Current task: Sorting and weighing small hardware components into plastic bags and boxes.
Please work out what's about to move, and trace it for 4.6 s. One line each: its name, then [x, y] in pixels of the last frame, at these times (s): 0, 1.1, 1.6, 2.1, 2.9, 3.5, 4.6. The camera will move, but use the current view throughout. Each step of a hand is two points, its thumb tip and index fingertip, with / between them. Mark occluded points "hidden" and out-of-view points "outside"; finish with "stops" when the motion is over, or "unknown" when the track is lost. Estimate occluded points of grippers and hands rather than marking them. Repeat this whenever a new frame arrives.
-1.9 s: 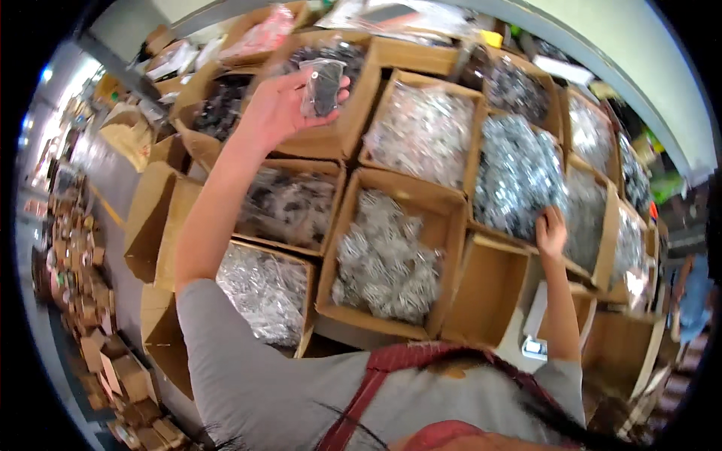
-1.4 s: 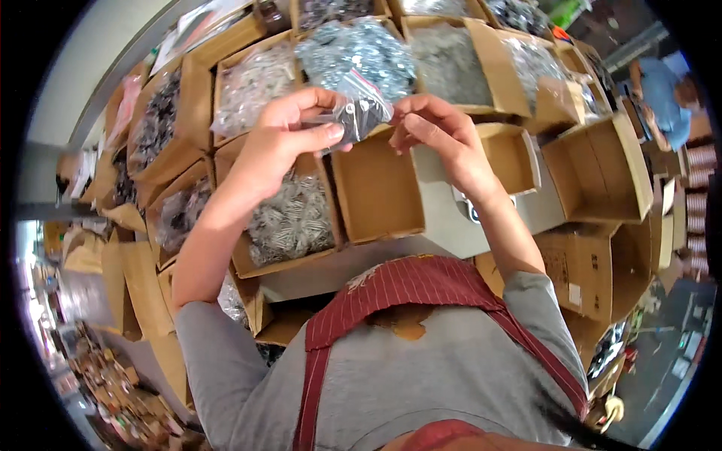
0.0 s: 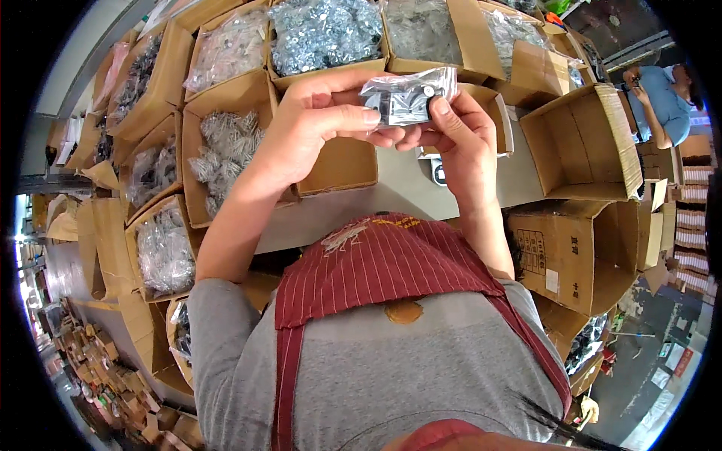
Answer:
small zip bag of black plates: [406, 99] [404, 96] [405, 107] [401, 114] [449, 126] [442, 115] [442, 115]
left hand: [375, 111]/[396, 84] [395, 111]/[393, 88] [362, 99]/[385, 86] [356, 109]/[384, 90] [269, 97]/[276, 100] [158, 77]/[160, 80] [387, 62]/[396, 79]
right hand: [441, 100]/[422, 95] [414, 107]/[409, 85] [403, 123]/[411, 101] unknown

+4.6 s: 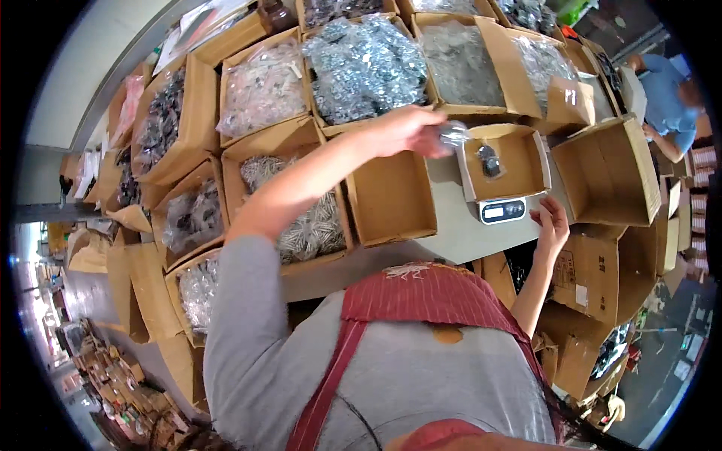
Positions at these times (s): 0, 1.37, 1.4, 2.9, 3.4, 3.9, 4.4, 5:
small bag of dark fittings: [449, 135] [525, 179] stops
bag of shiny bluish metal parts: hidden [347, 91] [350, 93] [510, 174] stops
small clear bag of metal pins: hidden hidden hidden hidden [508, 62] [515, 52] [536, 85] [522, 161]
left hand: [442, 114]/[450, 130] [349, 94]/[350, 91] [351, 95]/[354, 92] [508, 99]/[505, 99] [515, 67]/[518, 62] [525, 39]/[526, 47] [559, 66]/[559, 81] [523, 25]/[520, 24]
right hand: [545, 211]/[547, 199] [547, 250]/[547, 242] [548, 252]/[547, 244] [554, 209]/[556, 204] [554, 211]/[556, 207] [554, 212]/[554, 207] [556, 209]/[557, 206] [552, 217]/[552, 214]

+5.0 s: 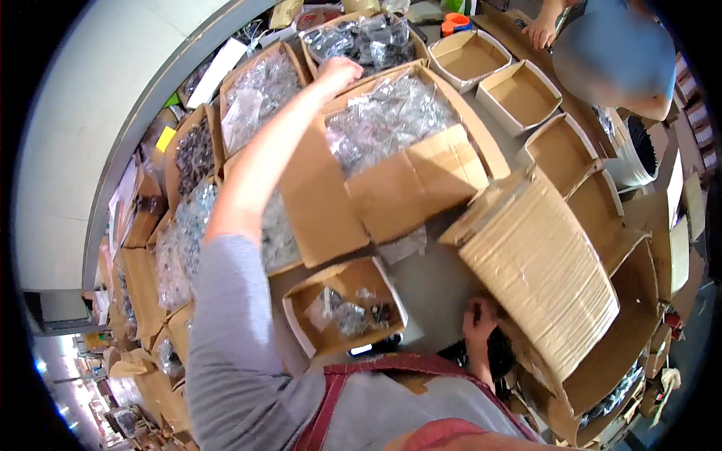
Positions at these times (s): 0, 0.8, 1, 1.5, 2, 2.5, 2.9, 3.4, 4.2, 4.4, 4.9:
clear bag of gray hardware: hidden hidden [282, 105] [240, 124] [269, 239] [324, 317] [324, 317] [324, 317] [324, 317] [324, 317] hidden
left hand: [360, 72]/[361, 71] [266, 64]/[270, 69] [294, 96]/[288, 101] [238, 95]/[257, 100] [276, 233]/[274, 242] [239, 141]/[249, 139] [223, 165]/[221, 163] [199, 152]/[196, 140] [185, 285]/[188, 272] [220, 321]/[212, 308] [203, 378]/[190, 366]
right hand: [472, 307]/[473, 302] [478, 309]/[478, 304] [481, 310]/[482, 304] [483, 303]/[485, 298] [485, 296]/[483, 292] [487, 297]/[486, 293] [490, 301]/[488, 297] [493, 294]/[493, 289] [484, 311]/[482, 305] [449, 330]/[445, 324] [211, 367]/[210, 352]

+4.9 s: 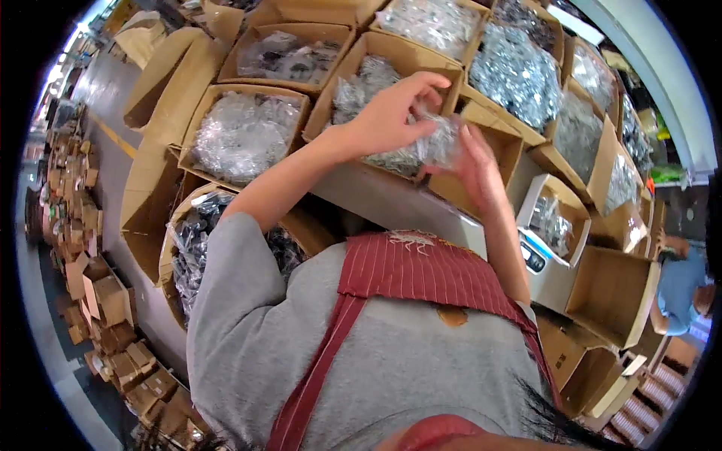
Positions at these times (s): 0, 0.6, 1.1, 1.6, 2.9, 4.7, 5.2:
clear bag of long silver screws: [438, 141] [399, 161] [400, 159] [398, 159] [413, 151] [597, 252] [574, 244]
clear bag of wooden dowels: hidden hidden hidden hidden hidden [261, 7] [566, 204]
left hand: [436, 121]/[443, 95] [307, 46]/[300, 45] [242, 88]/[235, 79] [235, 85]/[228, 87] [340, 90]/[345, 59] [235, 19]/[246, 8] [565, 177]/[563, 175]
right hand: [466, 130]/[462, 117] [389, 140]/[385, 136] [391, 134]/[389, 125] [387, 136]/[381, 129] [412, 128]/[410, 125] [608, 235]/[608, 226] [558, 278]/[565, 275]

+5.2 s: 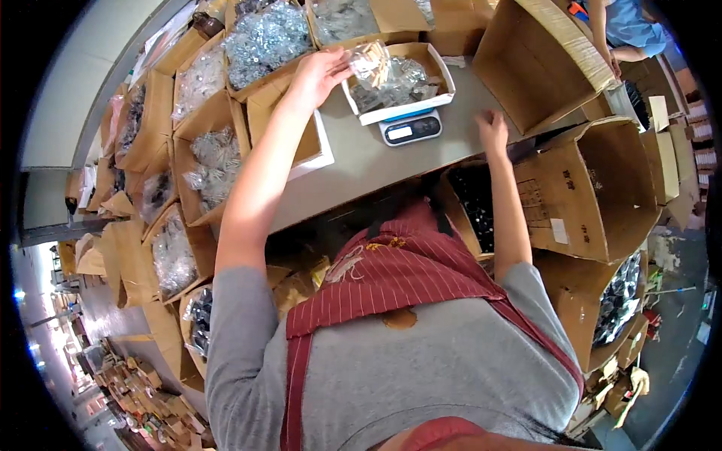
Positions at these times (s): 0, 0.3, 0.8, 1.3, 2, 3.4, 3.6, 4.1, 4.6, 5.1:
bunch of bagged black plastic parts: hidden hidden hidden hidden hidden [197, 396] [241, 398] [318, 368] [399, 319] [412, 268]
left hand: [336, 53]/[342, 52] [344, 111]/[348, 107] [332, 259]/[334, 251] [252, 397]/[252, 391] [224, 350]/[221, 350] [194, 402]/[186, 387] [225, 394]/[229, 382] [291, 363]/[321, 342] [389, 310]/[403, 301] [413, 251]/[418, 252]
right hand: [478, 114]/[484, 105] [478, 139]/[477, 125] [430, 160]/[422, 158] [279, 346]/[258, 341] [305, 349]/[286, 328] [297, 359]/[287, 343] [279, 352]/[280, 338] [331, 374]/[324, 376] [473, 278]/[470, 271] [487, 219]/[489, 213]

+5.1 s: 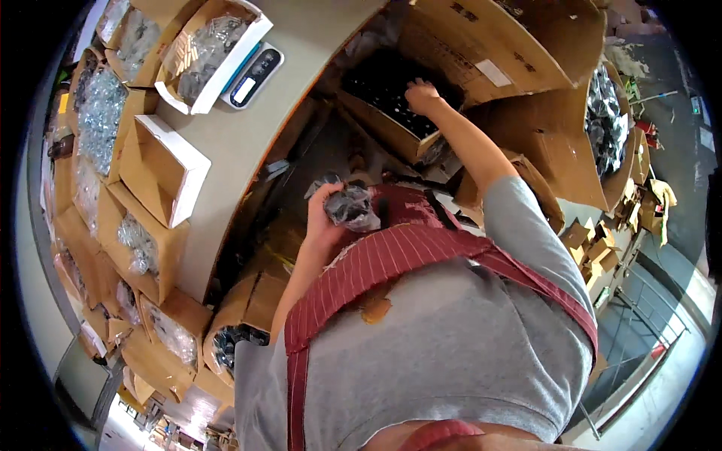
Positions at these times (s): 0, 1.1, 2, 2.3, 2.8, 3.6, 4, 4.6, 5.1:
bunch of bagged black plastic parts: [347, 204] [336, 151] [417, 135] [426, 125] [389, 92] [375, 86] [376, 103] [370, 116] [393, 121]
left hand: [337, 187]/[344, 184] [341, 139]/[341, 138] [429, 119]/[428, 124] [437, 106]/[439, 111] [398, 66]/[405, 74] [372, 59]/[373, 63] [373, 72]/[382, 78] [367, 89]/[380, 95] [396, 93]/[403, 100]
right hand: [414, 102]/[413, 95] [441, 97]/[429, 90] [435, 121]/[436, 128] [443, 132]/[447, 113] [418, 97]/[403, 81] [435, 95]/[430, 83] [440, 113]/[427, 105] [513, 188]/[513, 183] [463, 164]/[470, 163]

